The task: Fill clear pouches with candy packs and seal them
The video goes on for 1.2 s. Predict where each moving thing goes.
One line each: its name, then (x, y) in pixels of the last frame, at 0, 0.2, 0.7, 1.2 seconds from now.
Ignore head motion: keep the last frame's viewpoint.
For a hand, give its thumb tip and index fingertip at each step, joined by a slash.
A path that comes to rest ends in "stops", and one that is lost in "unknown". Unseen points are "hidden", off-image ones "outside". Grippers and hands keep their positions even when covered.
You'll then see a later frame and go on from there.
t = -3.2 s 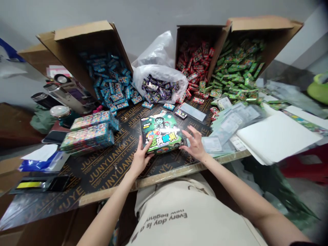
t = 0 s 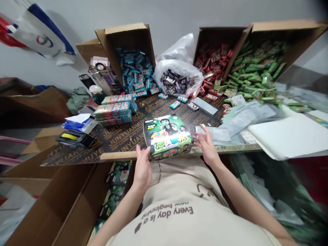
left hand: (147, 144)/(139, 139) (177, 162)/(168, 137) (169, 155)/(170, 139) (168, 156)/(170, 139)
right hand: (203, 132)/(203, 124) (205, 149)/(200, 140) (174, 159)/(175, 162) (174, 153)/(178, 161)

